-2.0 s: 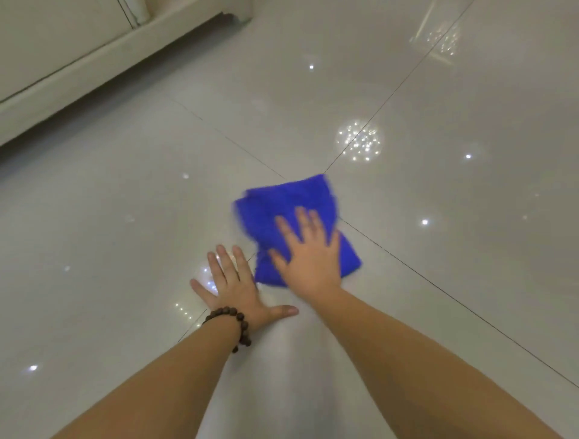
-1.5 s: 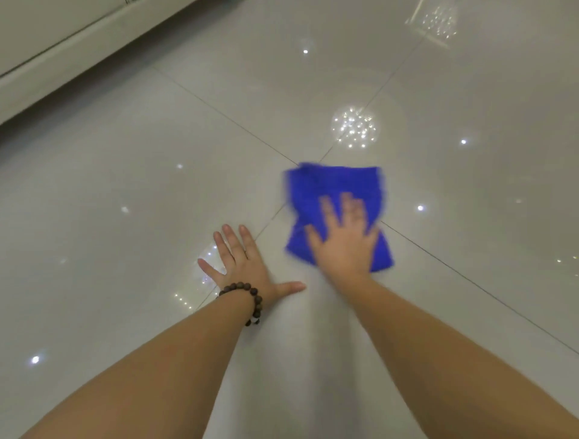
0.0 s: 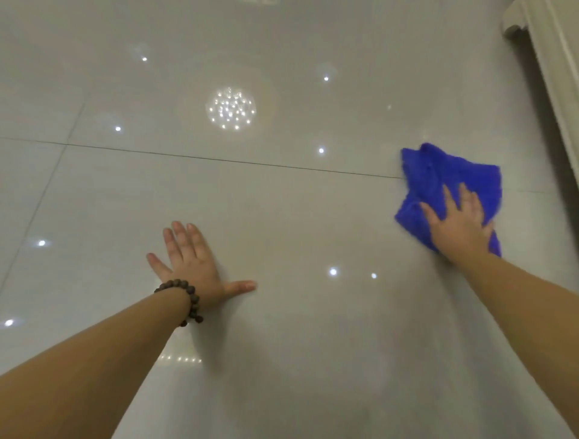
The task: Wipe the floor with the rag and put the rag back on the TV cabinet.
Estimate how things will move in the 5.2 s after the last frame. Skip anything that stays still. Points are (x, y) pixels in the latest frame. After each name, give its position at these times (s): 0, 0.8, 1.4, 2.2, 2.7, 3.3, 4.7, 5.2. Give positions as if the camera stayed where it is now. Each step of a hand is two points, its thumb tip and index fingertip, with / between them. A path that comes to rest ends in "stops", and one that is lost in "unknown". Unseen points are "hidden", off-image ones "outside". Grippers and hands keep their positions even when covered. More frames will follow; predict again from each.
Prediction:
dark blue rag: (450, 197) (494, 271) (517, 299) (234, 382) (160, 338) (17, 280) (273, 402) outside
left hand: (257, 281)/(186, 225) (334, 374)/(267, 290) (331, 381)/(270, 293) outside/(55, 414) outside outside outside outside
right hand: (422, 205)/(445, 187) (457, 269)/(489, 256) (476, 296)/(508, 282) (211, 427)/(217, 371) (132, 375)/(144, 323) outside/(5, 265) (265, 434)/(272, 381) outside

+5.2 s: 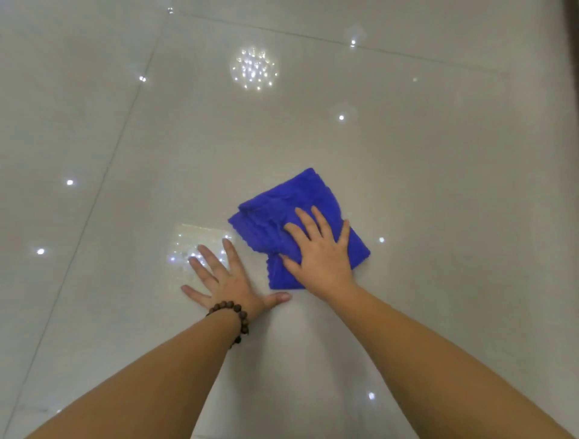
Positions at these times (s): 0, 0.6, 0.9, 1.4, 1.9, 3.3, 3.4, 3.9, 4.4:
dark blue rag: (298, 230) (387, 272) (541, 269) (525, 299) (426, 319) (310, 428) (268, 436) (175, 426) (77, 385)
left hand: (295, 289)/(219, 238) (370, 352)/(306, 283) (374, 354)/(309, 284) (372, 360)/(308, 285) (355, 374)/(299, 304) outside/(110, 432) outside outside outside
right hand: (282, 256)/(290, 229) (370, 300)/(372, 263) (510, 264)/(536, 251) (495, 301)/(515, 279) (406, 342)/(410, 304) outside/(291, 412) outside/(253, 432) outside/(159, 419) (86, 414)/(60, 383)

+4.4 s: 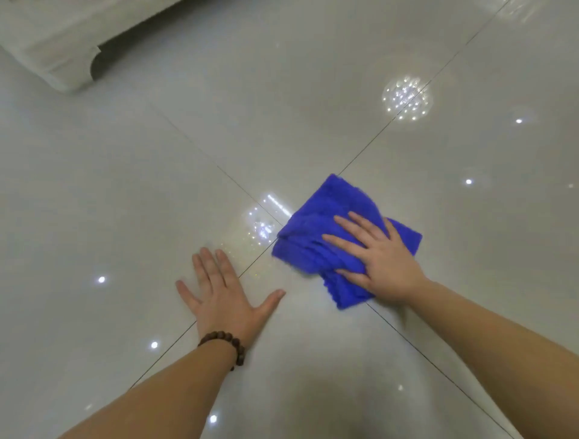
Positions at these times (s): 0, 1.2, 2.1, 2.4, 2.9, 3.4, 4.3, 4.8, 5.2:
dark blue rag: (343, 240) (373, 257) outside outside outside outside outside outside (442, 436)
left hand: (280, 285)/(213, 249) (279, 287)/(211, 250) outside/(385, 394) outside/(389, 395) outside/(395, 397) outside outside outside outside/(64, 425)
right hand: (337, 266)/(329, 232) (340, 264)/(366, 237) outside/(562, 409) outside outside outside outside outside (399, 428)/(434, 399)

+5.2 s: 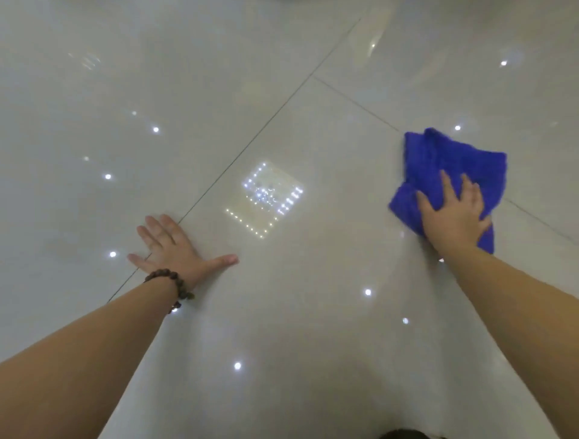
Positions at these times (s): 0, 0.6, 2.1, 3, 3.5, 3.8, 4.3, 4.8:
dark blue rag: (451, 188) (304, 99) outside outside outside (258, 376) (141, 296) (209, 387)
left hand: (240, 257)/(163, 217) (239, 255)/(159, 214) (308, 364)/(247, 286) outside/(366, 410) outside/(101, 424) outside stops
right hand: (418, 191)/(443, 171) (274, 113)/(294, 91) outside outside outside (216, 395)/(238, 351) (111, 320)/(125, 280) (188, 418)/(190, 377)

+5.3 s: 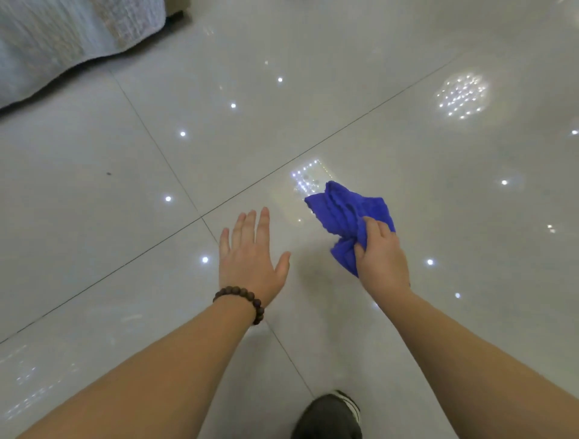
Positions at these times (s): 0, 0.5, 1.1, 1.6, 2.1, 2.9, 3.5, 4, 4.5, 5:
dark blue rag: (353, 224) hidden hidden hidden hidden hidden outside outside outside outside

